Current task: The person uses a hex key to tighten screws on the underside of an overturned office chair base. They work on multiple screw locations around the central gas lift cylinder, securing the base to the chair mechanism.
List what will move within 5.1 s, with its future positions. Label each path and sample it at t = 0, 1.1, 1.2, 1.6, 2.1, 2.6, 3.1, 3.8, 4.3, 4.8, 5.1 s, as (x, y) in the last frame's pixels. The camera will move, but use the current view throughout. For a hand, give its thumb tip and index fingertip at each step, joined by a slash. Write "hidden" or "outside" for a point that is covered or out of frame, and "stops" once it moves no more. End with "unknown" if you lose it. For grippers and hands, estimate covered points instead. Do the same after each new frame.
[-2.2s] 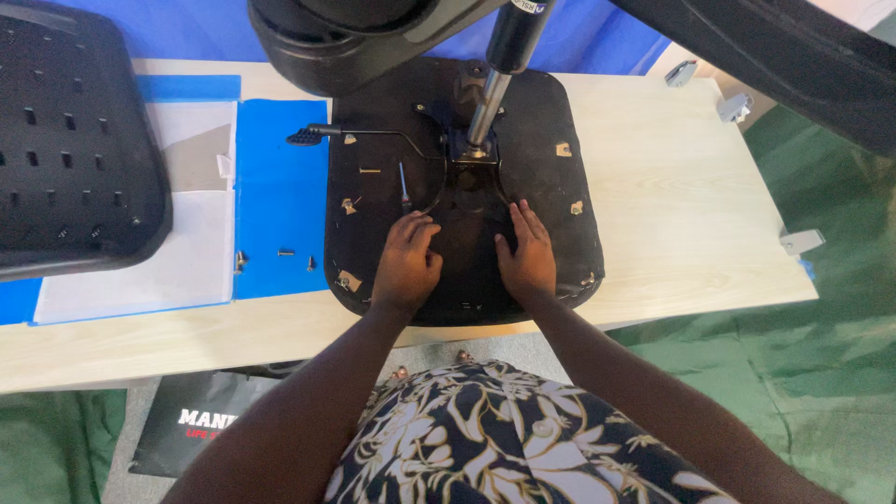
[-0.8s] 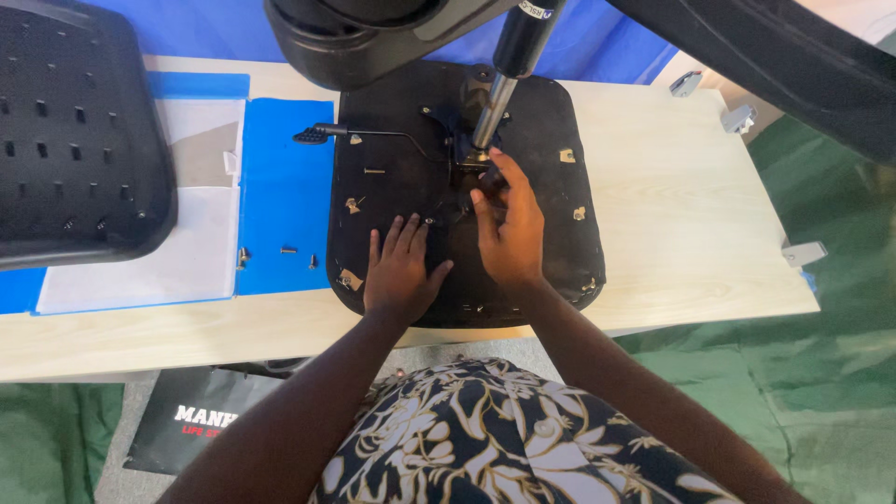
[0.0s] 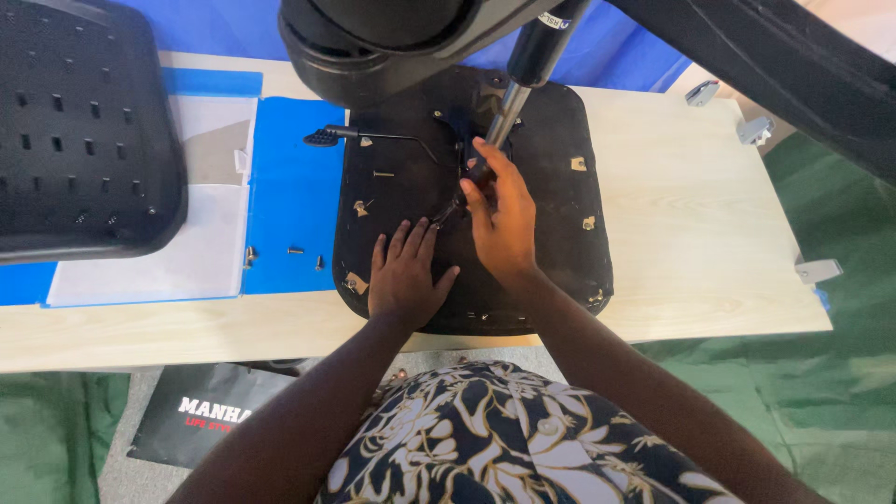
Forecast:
screwdriver with dark red and grey handle: (463, 192) (452, 179) (451, 180) (461, 186) (459, 185) (461, 186) (466, 171) (460, 181) (462, 177) (461, 187) (457, 187)
right hand: (463, 184)/(477, 142) (464, 150)/(454, 130) (461, 157)/(449, 137) (477, 157)/(474, 148) (474, 123)/(479, 146) (474, 135)/(482, 155) (473, 121)/(487, 132) (475, 130)/(472, 148) (459, 107)/(464, 153) (456, 140)/(463, 147) (454, 143)/(456, 169)

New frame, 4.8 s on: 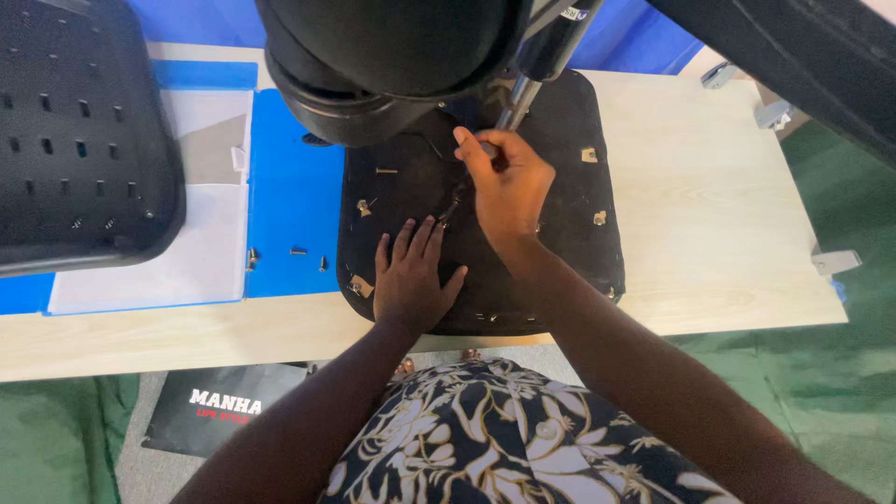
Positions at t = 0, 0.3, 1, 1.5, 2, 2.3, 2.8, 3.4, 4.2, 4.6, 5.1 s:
screwdriver with dark red and grey handle: (469, 182) (465, 183) (445, 184) (468, 185) (466, 191) (463, 188) (446, 190) (423, 204) (431, 185) (430, 200) (429, 208)
left hand: (462, 270)/(437, 224) (460, 272)/(437, 225) (464, 272)/(437, 226) (461, 272)/(436, 225) (461, 274)/(434, 227) (459, 271)/(434, 225) (447, 273)/(424, 224) (438, 267)/(413, 228) (436, 269)/(412, 231) (436, 272)/(412, 233) (433, 260)/(408, 227)
right hand: (462, 136)/(470, 143) (460, 139)/(462, 166) (425, 137)/(434, 166) (460, 151)/(465, 151) (476, 136)/(479, 162) (471, 136)/(481, 161) (440, 134)/(457, 162) (401, 164)/(423, 186) (423, 156)/(431, 138) (432, 163)/(423, 167) (429, 173)/(428, 197)

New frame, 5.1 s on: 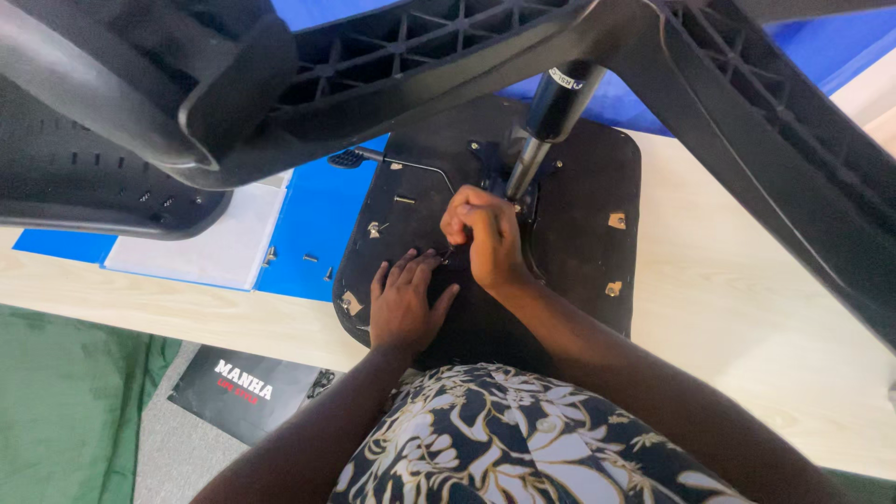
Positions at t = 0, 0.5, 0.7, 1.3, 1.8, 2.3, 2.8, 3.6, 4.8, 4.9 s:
screwdriver with dark red and grey handle: (459, 238) (434, 226) (438, 230) (439, 230) (446, 227) (455, 226) (454, 221) (450, 233) (443, 236) (442, 237)
left hand: (457, 288)/(438, 255) (440, 260)/(438, 254) (440, 261)/(440, 258) (438, 260)/(438, 251) (440, 265)/(435, 254) stops
right hand: (464, 207)/(459, 228) (439, 170)/(459, 114) (435, 170)/(494, 75) (429, 189)/(453, 146) (446, 181)/(450, 209) (458, 176)/(468, 207) (449, 181)/(450, 208) (452, 239)/(459, 221) (456, 244)/(438, 239) (454, 246)/(438, 238)

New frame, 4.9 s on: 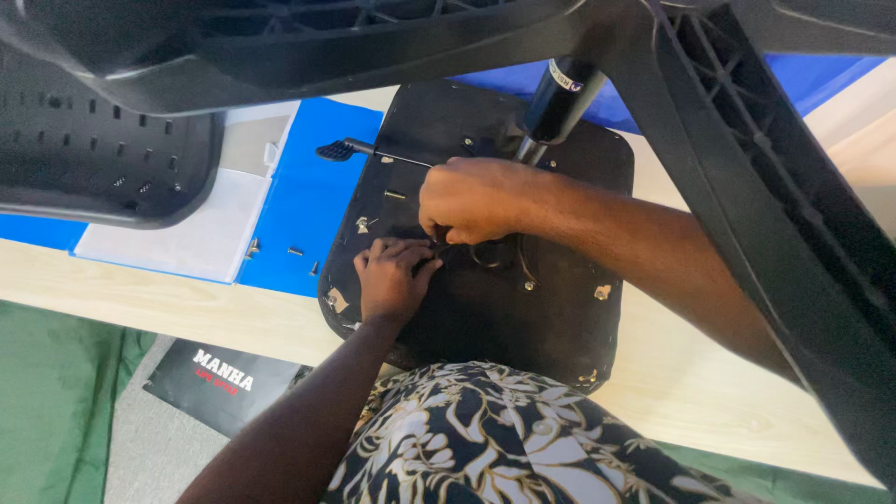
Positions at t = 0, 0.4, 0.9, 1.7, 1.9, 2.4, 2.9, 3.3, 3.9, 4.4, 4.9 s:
screwdriver with dark red and grey handle: (441, 234) (452, 229) (442, 236) (431, 216) (428, 210) (440, 224) (447, 209) (467, 208) (453, 208) (440, 219) (442, 212)
right hand: (452, 243)/(437, 235) (448, 220)/(464, 220) (452, 232)/(453, 216) (418, 252)/(426, 214) (395, 206)/(416, 180) (407, 228)/(422, 222) (409, 203)/(432, 218) (440, 212)/(462, 221) (409, 189)/(439, 190) (412, 189)/(433, 211) (403, 208)/(421, 181)

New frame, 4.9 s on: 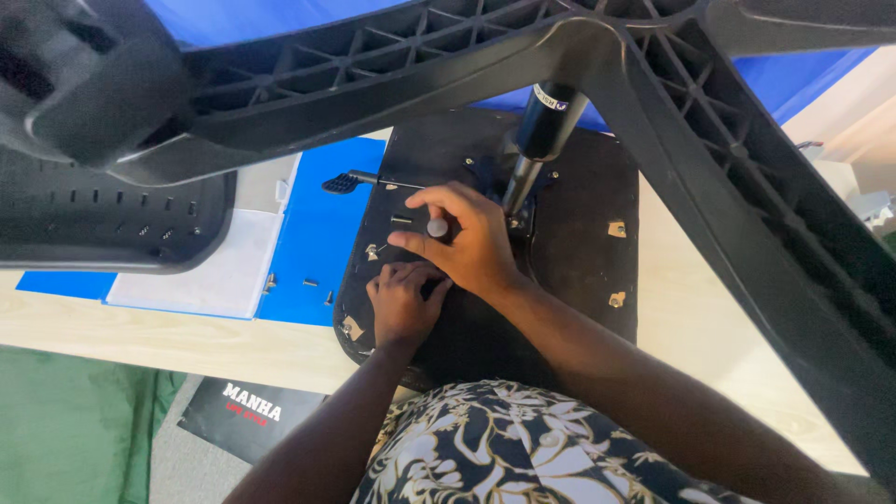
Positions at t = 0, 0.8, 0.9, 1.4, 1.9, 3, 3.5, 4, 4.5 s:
screwdriver with dark red and grey handle: (438, 238) (440, 239) (441, 243) (454, 235) stops
right hand: (400, 238)/(415, 210) (440, 231)/(433, 206) (443, 227)/(433, 212) (453, 227)/(447, 204) (449, 232)/(448, 209) (446, 237)/(446, 215) stops

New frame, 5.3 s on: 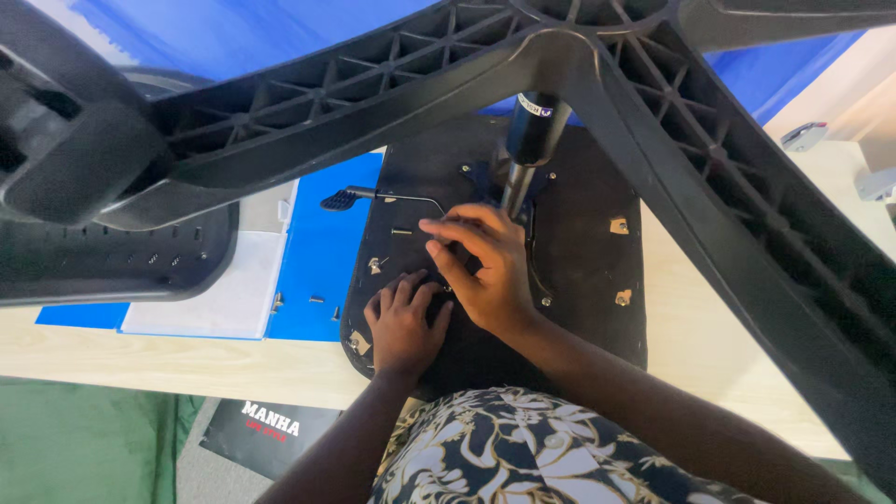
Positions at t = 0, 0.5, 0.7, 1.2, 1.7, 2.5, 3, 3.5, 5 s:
right hand: (432, 247)/(429, 226) (432, 244)/(426, 223) (448, 236)/(436, 213) (439, 241)/(439, 214) (434, 244)/(433, 218) (446, 235)/(436, 214) stops

